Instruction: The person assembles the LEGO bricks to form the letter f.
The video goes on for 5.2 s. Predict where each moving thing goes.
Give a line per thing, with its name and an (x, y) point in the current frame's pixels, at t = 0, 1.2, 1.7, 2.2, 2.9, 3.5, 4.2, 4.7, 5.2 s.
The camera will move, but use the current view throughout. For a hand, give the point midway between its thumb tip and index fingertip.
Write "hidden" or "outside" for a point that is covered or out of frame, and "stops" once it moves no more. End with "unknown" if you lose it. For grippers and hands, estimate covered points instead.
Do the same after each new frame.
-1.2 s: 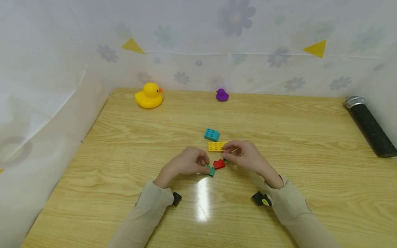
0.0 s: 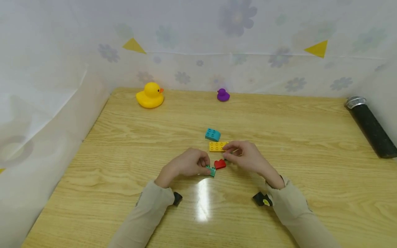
right hand: (226, 153) (227, 153) (226, 158) (226, 160) (223, 160) (222, 161) (222, 163) stops

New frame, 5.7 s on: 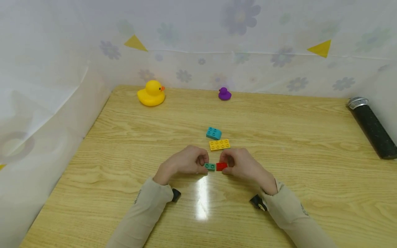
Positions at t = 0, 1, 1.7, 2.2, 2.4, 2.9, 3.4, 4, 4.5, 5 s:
small red LEGO brick: (221, 166) (221, 155) (215, 159) stops
right hand: (224, 168) (224, 157) (218, 160) (216, 164) stops

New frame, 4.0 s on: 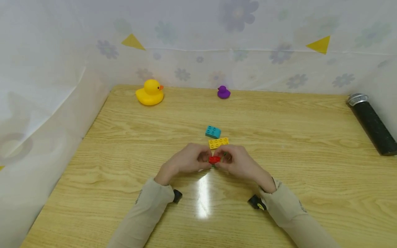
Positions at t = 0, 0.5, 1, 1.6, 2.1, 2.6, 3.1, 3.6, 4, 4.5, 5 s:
right hand: (217, 163) (217, 163) (218, 164) (217, 164) (217, 164) (218, 164) (217, 165) (218, 166) (218, 167) (225, 146) (225, 139)

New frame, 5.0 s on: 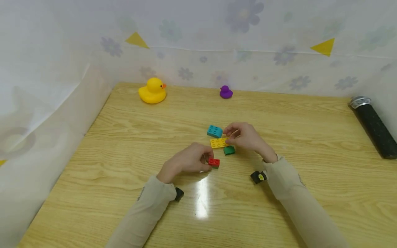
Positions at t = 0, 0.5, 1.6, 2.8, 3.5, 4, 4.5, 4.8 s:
small green LEGO brick: (215, 167) (215, 167) (214, 167) (213, 163) (215, 164) (215, 158) hidden hidden
small red LEGO brick: (214, 162) (214, 162) (214, 162) (213, 158) (215, 160) (217, 155) (217, 154) (213, 155)
left hand: (213, 166) (213, 166) (214, 165) (214, 160) (215, 161) (216, 158) (218, 158) (215, 157)

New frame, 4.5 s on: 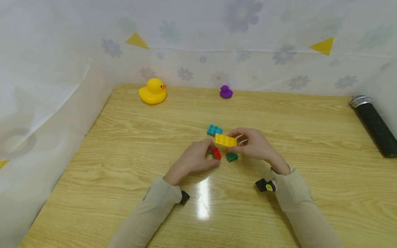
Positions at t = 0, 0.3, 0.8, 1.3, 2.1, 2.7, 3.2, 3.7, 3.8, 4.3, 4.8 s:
small red LEGO brick: (216, 154) (213, 154) (211, 156) (211, 158) (212, 160) (213, 161) hidden hidden hidden hidden hidden
long yellow LEGO brick: (226, 141) (226, 141) (221, 145) (218, 149) (215, 152) stops
right hand: (231, 144) (230, 144) (226, 148) (222, 151) (219, 154) stops

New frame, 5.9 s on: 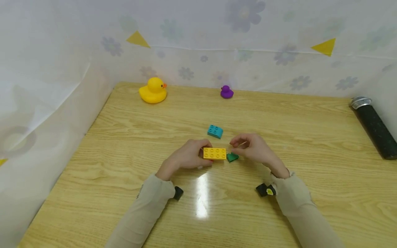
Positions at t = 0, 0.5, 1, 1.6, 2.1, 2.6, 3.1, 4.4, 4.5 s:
small green LEGO brick: (232, 157) (230, 157) (231, 156) (231, 155) (233, 152) (231, 150) (232, 154) (229, 144) (227, 144)
right hand: (233, 148) (233, 152) (232, 156) (233, 155) (233, 152) (232, 152) (233, 155) (230, 146) (228, 147)

